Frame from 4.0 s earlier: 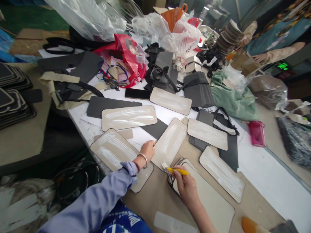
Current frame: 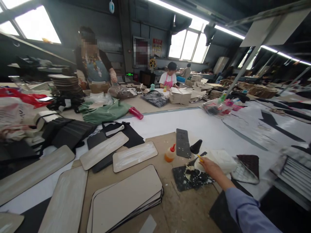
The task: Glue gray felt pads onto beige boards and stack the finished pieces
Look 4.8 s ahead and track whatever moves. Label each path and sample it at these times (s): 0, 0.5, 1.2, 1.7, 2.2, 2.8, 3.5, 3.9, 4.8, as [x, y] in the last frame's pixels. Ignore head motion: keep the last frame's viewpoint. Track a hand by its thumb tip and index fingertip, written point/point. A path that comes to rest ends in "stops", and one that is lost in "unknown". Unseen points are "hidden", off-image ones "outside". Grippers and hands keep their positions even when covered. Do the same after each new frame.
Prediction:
yellow-handled glue brush: [200, 159] [177, 170] [128, 191] [161, 176] outside [131, 204] [131, 202] [122, 215] [101, 214]

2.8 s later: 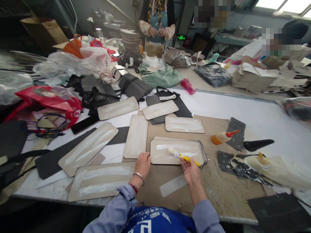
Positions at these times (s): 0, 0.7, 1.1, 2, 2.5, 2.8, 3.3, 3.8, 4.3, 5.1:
yellow-handled glue brush: [184, 157] [183, 156] [183, 160] [164, 152] [245, 143] [183, 146] [184, 151] [200, 153] [213, 170] [224, 181]
beige rounded rectangular board: [176, 152] [178, 150] [180, 149] [183, 153] [218, 146] [196, 154] [187, 157] [186, 158] [182, 160] [191, 169]
left hand: [149, 157]/[151, 157] [151, 159]/[152, 153] [154, 154]/[151, 151] [158, 157]/[157, 154] [148, 151]/[150, 149] [162, 146]/[165, 148] [163, 159]/[162, 155] [161, 160]/[161, 154] [158, 163]/[159, 159] [170, 176]/[170, 173]
right hand: [190, 155]/[186, 157] [189, 155]/[186, 156] [189, 150]/[187, 151] [163, 155]/[162, 156] [231, 144]/[232, 147] [181, 149]/[180, 152] [187, 145]/[183, 147] [202, 150]/[199, 151] [216, 166]/[209, 166] [227, 179]/[220, 176]

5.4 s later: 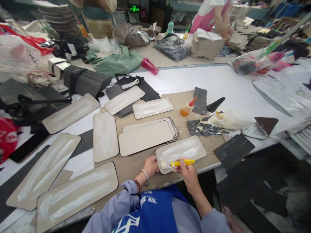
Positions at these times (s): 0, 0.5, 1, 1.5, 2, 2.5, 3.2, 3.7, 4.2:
yellow-handled glue brush: [177, 164] [186, 150] [150, 133] [158, 125] [145, 136] [179, 126] [137, 139] [163, 127] [141, 143]
beige rounded rectangular board: [181, 153] [186, 155] stops
beige rounded rectangular board: [145, 137] [145, 137] [145, 137] [147, 138] [149, 132] [148, 134] [151, 133] [150, 135] [154, 133]
left hand: [159, 165]/[160, 162] [166, 164]/[168, 165] [121, 151]/[117, 150] [122, 149]/[121, 152] [126, 146]/[125, 148] [126, 146]/[125, 148] [128, 148]/[126, 149] [127, 148]/[126, 149] [129, 149]/[130, 147]
right hand: [182, 159]/[179, 160] [188, 146]/[186, 149] [151, 128]/[152, 130] [156, 121]/[159, 123] [144, 132]/[148, 132] [178, 123]/[180, 124] [136, 137]/[138, 138] [161, 124]/[163, 126] [140, 141]/[140, 141]

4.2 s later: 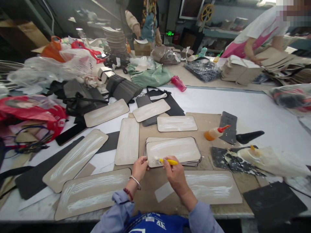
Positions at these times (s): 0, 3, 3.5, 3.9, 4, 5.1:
yellow-handled glue brush: [166, 161] hidden [256, 183] [175, 153] [170, 152] [187, 159]
beige rounded rectangular board: [173, 151] [36, 162] stops
left hand: [148, 161]/[149, 160] [145, 154]/[143, 151] [149, 144]/[150, 142] [149, 159]/[149, 153] [149, 159]/[149, 154] [148, 158]/[149, 159]

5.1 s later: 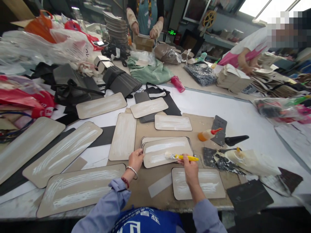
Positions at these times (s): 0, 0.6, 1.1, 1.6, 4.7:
yellow-handled glue brush: [182, 157] [203, 153] [161, 150] [160, 166] [175, 164]
beige rounded rectangular board: [168, 152] [166, 152] [165, 153] [164, 154] outside
left hand: [144, 154]/[145, 156] [143, 156]/[144, 155] [142, 159]/[143, 157] [140, 160]/[143, 157] [65, 160]/[62, 153]
right hand: [182, 155]/[182, 155] [204, 150]/[203, 151] [163, 147]/[164, 147] [163, 160]/[163, 160] [176, 152]/[175, 153]

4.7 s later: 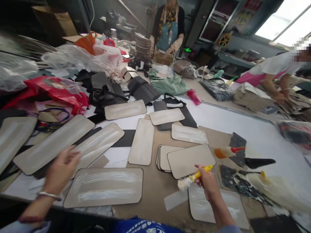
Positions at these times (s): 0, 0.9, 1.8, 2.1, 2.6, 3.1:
yellow-handled glue brush: [195, 176] [184, 152] [189, 167] [226, 173] [196, 178] [203, 163]
beige rounded rectangular board: [191, 161] [186, 161] [186, 161] [186, 161] [183, 162] [183, 163]
left hand: [98, 156]/[95, 149] [170, 171]/[172, 169] [170, 172]/[171, 171] [169, 171]/[171, 171] [163, 167]/[159, 163] [163, 173]/[163, 171]
right hand: [197, 164]/[194, 164] [188, 149]/[184, 151] [194, 163]/[191, 165] [225, 171]/[223, 172] [198, 178]/[196, 174] [198, 165]/[197, 161]

